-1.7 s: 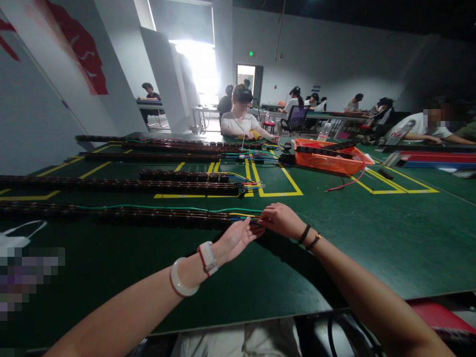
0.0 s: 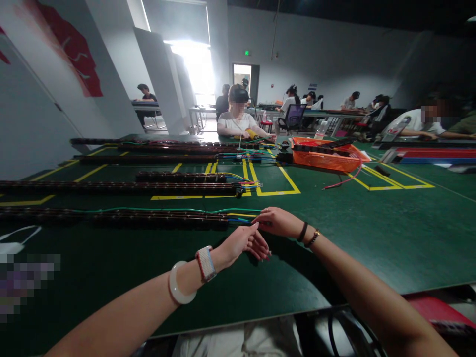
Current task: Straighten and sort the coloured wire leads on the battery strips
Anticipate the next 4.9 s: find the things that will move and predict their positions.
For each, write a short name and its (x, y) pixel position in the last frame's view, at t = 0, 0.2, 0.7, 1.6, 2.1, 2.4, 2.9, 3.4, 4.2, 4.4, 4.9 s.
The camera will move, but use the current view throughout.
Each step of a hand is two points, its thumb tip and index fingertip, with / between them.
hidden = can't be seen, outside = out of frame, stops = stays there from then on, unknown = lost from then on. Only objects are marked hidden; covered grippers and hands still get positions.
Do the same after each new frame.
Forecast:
left hand: (259, 223)/(266, 247) (261, 225)/(266, 250) (262, 225)/(267, 252) (261, 224)/(268, 248) (262, 228)/(270, 242) (262, 227)/(271, 242) (252, 220)/(262, 222) (248, 216)/(254, 217) (249, 215)/(255, 212) (250, 218)/(255, 216) (248, 219)/(251, 218)
right hand: (257, 227)/(254, 227) (255, 230)/(258, 234) (253, 226)/(251, 209) (251, 225)/(252, 224) (249, 224)/(250, 226) (251, 224)/(251, 225) (252, 220)/(250, 217) (253, 225)/(244, 218) (258, 225)/(257, 220) (256, 225)/(256, 220) (253, 226)/(250, 221)

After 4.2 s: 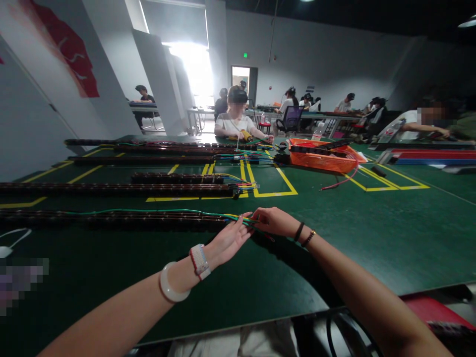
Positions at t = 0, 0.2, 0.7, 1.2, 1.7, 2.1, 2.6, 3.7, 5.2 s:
right hand: (255, 226)/(254, 221) (252, 227)/(253, 221) (250, 228)/(247, 223) (253, 221)/(248, 217) (256, 213)/(249, 212) (253, 217)/(257, 219) (252, 224)/(256, 226) (251, 221)/(258, 221) (254, 232)/(248, 225)

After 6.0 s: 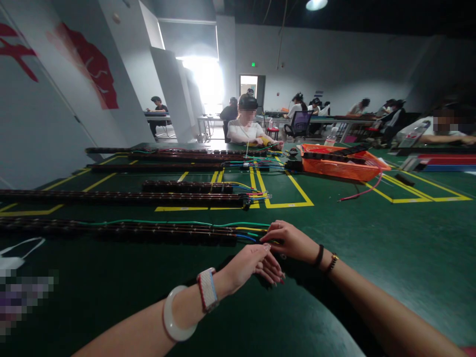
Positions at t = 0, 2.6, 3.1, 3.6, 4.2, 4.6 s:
short dark battery strip with coloured leads: (188, 187) (188, 187) (188, 187) (186, 182) (171, 171) (182, 183)
left hand: (271, 244)/(280, 268) (165, 212)/(149, 207) (167, 207)/(153, 206) (168, 206)/(158, 203) (176, 178)/(201, 177) (187, 179)/(202, 180)
right hand: (265, 246)/(260, 243) (245, 179)/(248, 178) (237, 174)/(240, 171) (235, 172)/(240, 174) (199, 157)/(212, 154) (229, 175)/(243, 172)

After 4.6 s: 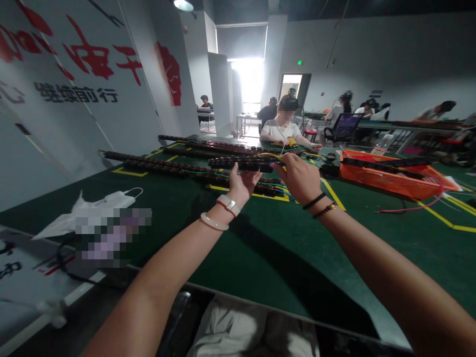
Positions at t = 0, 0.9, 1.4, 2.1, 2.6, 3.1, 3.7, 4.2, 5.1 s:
short dark battery strip with coloured leads: (239, 164) (217, 205) stops
left hand: (237, 164)/(249, 166) (255, 238)/(264, 244) (305, 240)/(317, 259) (291, 228)/(305, 240) (283, 222)/(300, 233) (281, 221)/(288, 222) (279, 218)/(288, 220) (281, 219)/(290, 218) (284, 223)/(291, 221)
right hand: (274, 163)/(284, 163) (271, 223)/(276, 230) (278, 228)/(279, 233) (281, 228)/(281, 230) (284, 227)/(284, 231) (284, 228)/(281, 227) (289, 223)/(288, 222) (285, 232)/(286, 233) (292, 217)/(292, 217)

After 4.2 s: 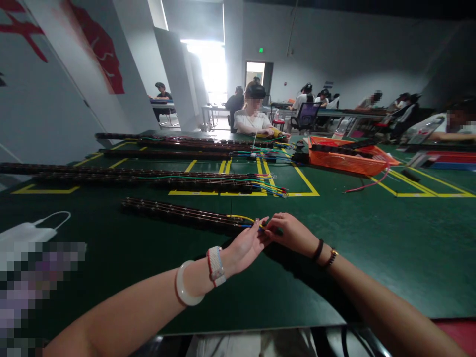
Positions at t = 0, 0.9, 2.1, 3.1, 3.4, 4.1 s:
left hand: (261, 220)/(270, 216) (263, 224)/(271, 219) (262, 223)/(274, 229) (283, 245)/(286, 261) (281, 243)/(287, 259) (272, 232)/(282, 241)
right hand: (266, 232)/(267, 233) (271, 215)/(271, 215) (275, 225)/(282, 228) (269, 229)/(276, 226) (264, 222)/(263, 218) (261, 227)/(263, 230)

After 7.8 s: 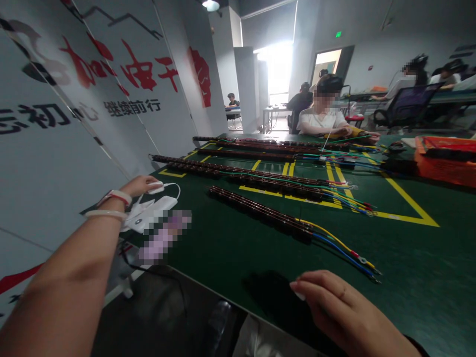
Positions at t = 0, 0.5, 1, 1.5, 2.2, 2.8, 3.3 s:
white earbud charging case: (156, 187) (168, 186) (177, 184) (191, 188) (194, 189) (192, 189) (196, 191)
white earbud: (297, 288) (243, 237) (204, 187) (201, 183) (202, 185) hidden hidden
left hand: (164, 187)/(160, 184) (171, 183)/(167, 183) (177, 178)/(177, 179) (194, 184)/(195, 185) (186, 175)/(202, 185) (182, 175)/(202, 185) (190, 180)/(205, 185)
right hand: (314, 305)/(290, 290) (243, 243)/(240, 236) (201, 185)/(200, 181) (202, 182)/(203, 180) (202, 185)/(202, 183) (195, 190)/(194, 188) (196, 191)/(200, 191)

